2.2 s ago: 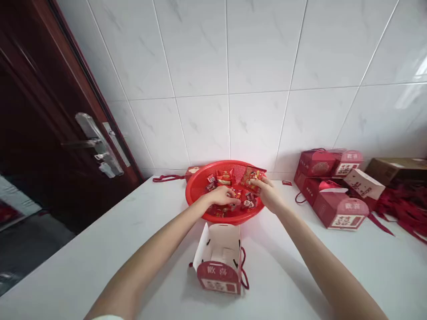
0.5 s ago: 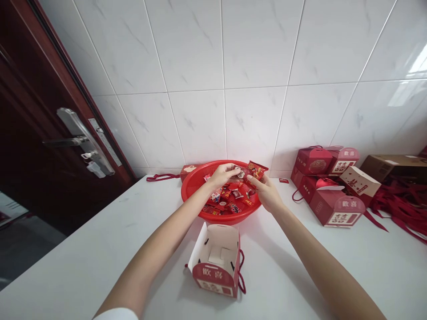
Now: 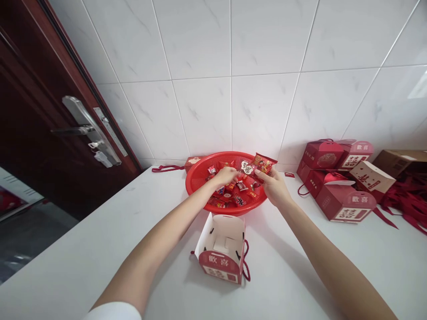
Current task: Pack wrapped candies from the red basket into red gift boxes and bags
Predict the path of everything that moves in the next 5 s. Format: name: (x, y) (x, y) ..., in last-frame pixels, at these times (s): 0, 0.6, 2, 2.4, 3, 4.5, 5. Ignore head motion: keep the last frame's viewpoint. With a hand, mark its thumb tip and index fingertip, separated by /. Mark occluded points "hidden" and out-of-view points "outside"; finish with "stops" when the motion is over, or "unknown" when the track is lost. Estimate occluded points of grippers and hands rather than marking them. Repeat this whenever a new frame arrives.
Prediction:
red gift box with cord handles and cream label: (222, 252) (222, 252) (229, 255) (234, 263) (240, 254) hidden (239, 256)
handful of red wrapped candies and snack packets: (260, 165) (263, 166) (238, 198) (238, 212) (238, 231) (236, 255) (240, 255)
right hand: (254, 169)/(255, 166) (256, 169)/(258, 166) (233, 206)/(234, 205) unknown

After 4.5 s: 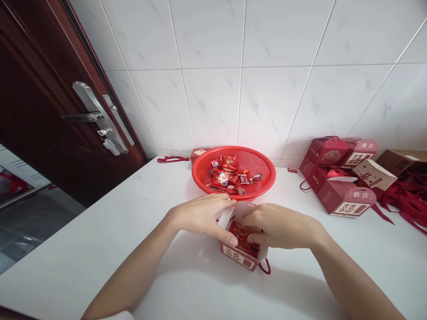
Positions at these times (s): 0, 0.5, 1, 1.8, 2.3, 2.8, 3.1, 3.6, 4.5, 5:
red gift box with cord handles and cream label: hidden (244, 239) (255, 246) (267, 247) (268, 245) (266, 249) (264, 242) (263, 241) (253, 234) (252, 232)
right hand: (252, 236)/(261, 243) (265, 234)/(252, 222) (262, 224)/(259, 209) (280, 209)/(277, 211) (282, 229)/(272, 215) (279, 222)/(274, 219) (272, 229)/(267, 225) (274, 222)/(269, 219) (281, 244)/(273, 241) (287, 218)/(285, 210)

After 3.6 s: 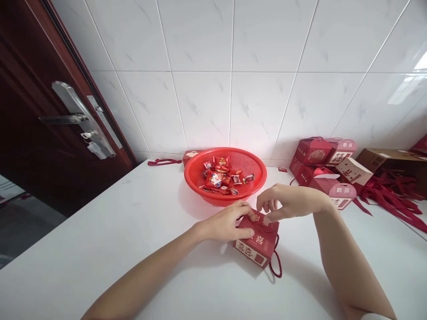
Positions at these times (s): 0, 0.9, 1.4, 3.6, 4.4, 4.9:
red gift box with cord handles and cream label: (257, 240) (247, 233) (248, 235) (325, 160) stops
left hand: (253, 234)/(256, 224) (246, 231)/(236, 229) (247, 222)/(242, 218) (263, 266)/(275, 269) stops
right hand: (266, 220)/(261, 217) (273, 241)/(266, 239) (277, 215)/(275, 208) (327, 142)/(325, 143) (313, 154)/(324, 150) (309, 152)/(322, 150)

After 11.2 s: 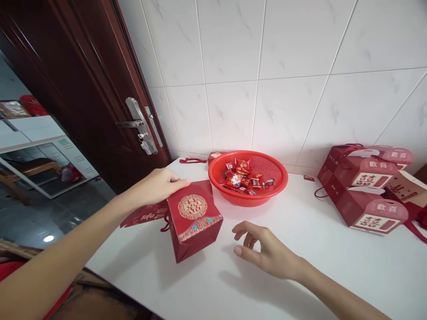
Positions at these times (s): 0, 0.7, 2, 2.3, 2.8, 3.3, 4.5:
red gift box with round gold emblem: (194, 219) (206, 208) (256, 228) (259, 230) (240, 238) (237, 228) (237, 228)
flat red patterned gift bag: (143, 214) (171, 187) (176, 192) stops
left hand: (195, 186)/(178, 199) (195, 189)/(195, 195) (257, 250)/(257, 219) (259, 253)/(255, 220) (248, 256)/(236, 220) (246, 214)/(243, 204) (256, 176)/(247, 176)
right hand: (235, 253)/(233, 237) (205, 227)/(214, 202) (268, 236)/(278, 228) (279, 238)/(288, 238) (252, 242)/(252, 226) (265, 185)/(264, 188) (253, 175)/(255, 175)

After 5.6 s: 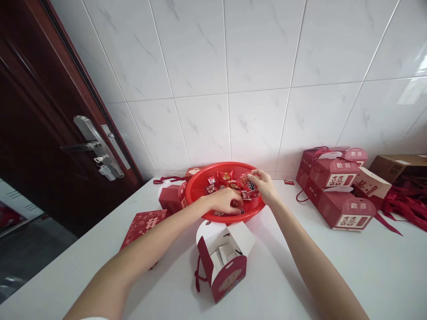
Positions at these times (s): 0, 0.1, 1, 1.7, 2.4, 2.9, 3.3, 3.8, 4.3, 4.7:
left hand: (237, 211)/(240, 211) (234, 216)/(242, 214) (226, 207)/(235, 202) (240, 174)/(235, 182) (243, 177)/(238, 188) (233, 217)/(236, 212) (232, 206)/(224, 202) (227, 196)/(230, 195) (228, 191)/(235, 193) (228, 220)/(233, 220)

